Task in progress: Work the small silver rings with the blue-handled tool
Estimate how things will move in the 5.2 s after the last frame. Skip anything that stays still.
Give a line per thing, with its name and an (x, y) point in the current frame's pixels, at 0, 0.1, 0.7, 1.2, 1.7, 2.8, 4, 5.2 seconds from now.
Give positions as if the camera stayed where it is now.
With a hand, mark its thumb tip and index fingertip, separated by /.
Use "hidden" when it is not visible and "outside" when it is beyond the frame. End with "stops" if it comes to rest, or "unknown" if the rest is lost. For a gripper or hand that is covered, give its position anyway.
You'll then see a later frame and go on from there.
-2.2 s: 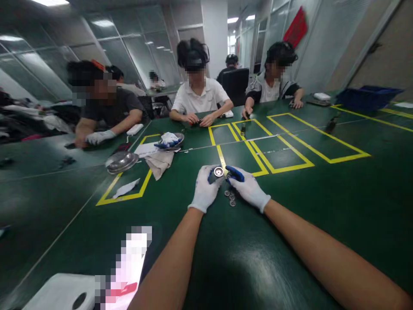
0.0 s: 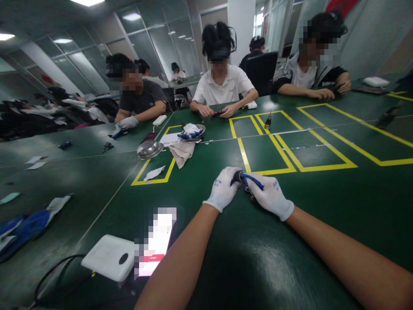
black cylindrical part with metal end: (238, 177) (238, 176) (246, 170) (244, 172) (244, 170) (243, 169) (249, 172) (245, 171)
left hand: (240, 181)/(242, 172) (239, 181)/(242, 172) (248, 174)/(251, 165) (245, 176)/(250, 166) (245, 175)/(249, 165) (246, 173)/(247, 163) (248, 178)/(254, 167) (248, 175)/(249, 163)
right hand: (248, 180)/(241, 176) (248, 180)/(241, 176) (255, 171)/(250, 171) (254, 175)/(246, 172) (254, 174)/(247, 170) (256, 171)/(251, 168) (254, 171)/(253, 175) (256, 171)/(256, 171)

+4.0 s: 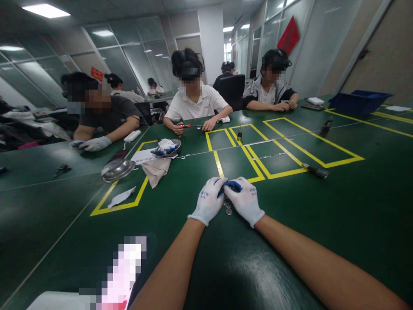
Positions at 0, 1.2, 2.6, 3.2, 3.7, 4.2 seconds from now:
black cylindrical part with metal end: (224, 186) (221, 185) hidden (181, 173) (224, 181) (225, 182)
right hand: (227, 185)/(227, 189) (229, 185)/(229, 185) (247, 181)/(246, 181) (244, 182)/(242, 179) (234, 185)/(231, 181) (232, 191)/(227, 183)

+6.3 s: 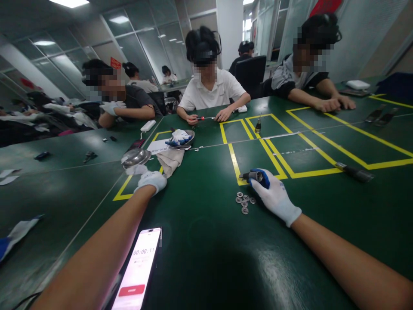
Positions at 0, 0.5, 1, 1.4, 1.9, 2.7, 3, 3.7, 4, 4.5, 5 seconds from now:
black cylindrical part with metal end: (254, 177) (253, 177) (252, 176) (254, 179) (256, 178) (162, 186) (147, 190) (122, 196) (113, 198) (105, 193) (104, 202)
black cylindrical part with metal end: (358, 173) (358, 173) (358, 173) (358, 173) (358, 173) (358, 173) (358, 173) (352, 172) (349, 171) (343, 172) (267, 173)
small white packet: (138, 171) (165, 156) (160, 148) stops
beige cloth: (170, 161) (176, 158) (163, 158) stops
left hand: (168, 174)/(160, 174) (178, 169)/(176, 163) (156, 166)/(154, 165) (211, 181)/(212, 169) (243, 182)/(252, 169) (165, 186)/(162, 182) unknown

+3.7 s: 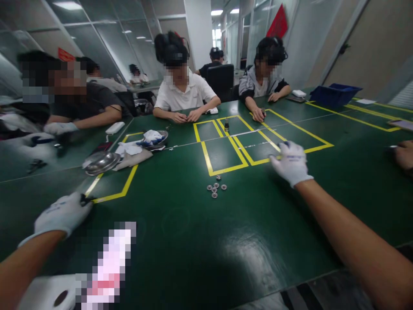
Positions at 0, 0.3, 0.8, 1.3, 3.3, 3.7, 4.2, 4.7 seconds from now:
black cylindrical part with metal end: (85, 201) (73, 204) (62, 201) (62, 207) (55, 203) (56, 204) (60, 201) (59, 202)
black cylindrical part with metal end: (290, 157) (289, 157) (285, 158) (231, 163) (222, 171) stops
left hand: (93, 202)/(83, 205) (86, 204)/(74, 208) (74, 200)/(59, 201) (157, 164)/(153, 154) (64, 207)/(57, 208) (62, 207)/(52, 207) (68, 193)/(56, 191) (171, 169)/(168, 167)
right hand: (269, 159)/(276, 150) (282, 160)/(291, 151) (283, 162)/(283, 155) (230, 165)/(231, 161) (223, 167)/(225, 166) stops

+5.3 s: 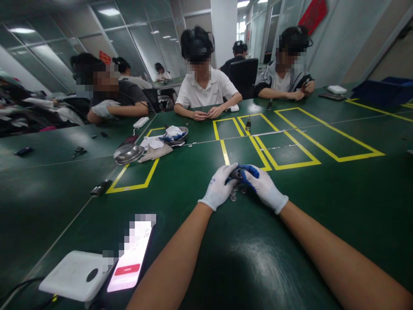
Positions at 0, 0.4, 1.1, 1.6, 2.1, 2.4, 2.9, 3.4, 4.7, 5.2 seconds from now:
black cylindrical part with metal end: (237, 174) (219, 168) (224, 171) (221, 169) (221, 172) (221, 172) (222, 169) (226, 175) stops
small silver ring insert: (237, 180) (237, 180) (237, 179) hidden hidden hidden (234, 173) (235, 175) (231, 173) (231, 173)
left hand: (236, 178)/(236, 164) (226, 170)/(219, 163) (230, 174)/(226, 166) (227, 174)/(223, 164) (230, 174)/(224, 165) (230, 176)/(224, 165) (231, 173)/(225, 162) (233, 178)/(227, 169) (232, 179)/(231, 170) (232, 178)/(234, 168)
right hand: (243, 170)/(239, 168) (243, 177)/(241, 168) (241, 177)/(236, 171) (239, 182)/(233, 178) (242, 177)/(238, 173) (242, 176)/(239, 171) (240, 174)/(238, 171) (240, 174)/(239, 172) (239, 178)/(233, 172) (238, 179)/(232, 174)

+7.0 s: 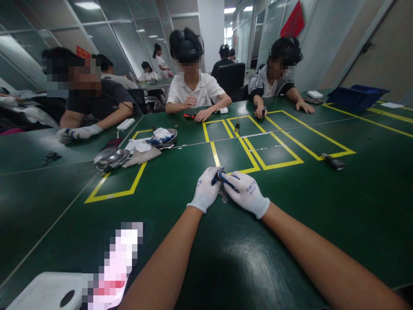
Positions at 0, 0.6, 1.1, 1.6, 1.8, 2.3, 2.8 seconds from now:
black cylindrical part with metal end: (219, 175) (220, 176) (218, 175) (206, 169) (206, 169) (200, 168) (201, 171)
black cylindrical part with metal end: (334, 162) (334, 162) (334, 162) (334, 162) (330, 162) (323, 162) (254, 170)
small silver ring insert: (221, 174) (222, 175) (220, 175) (207, 166) (207, 166) (204, 167) (202, 169)
left hand: (220, 180)/(225, 169) (220, 180)/(224, 169) (219, 179)/(223, 170) (215, 170)/(209, 163) (216, 169)/(208, 163) (204, 163)/(199, 160) (209, 171)/(202, 166)
right hand: (226, 184)/(221, 175) (225, 185)/(221, 177) (226, 184)/(220, 177) (267, 162)/(267, 152) (307, 158)/(318, 149) (320, 164)/(321, 158) (253, 172)/(250, 163)

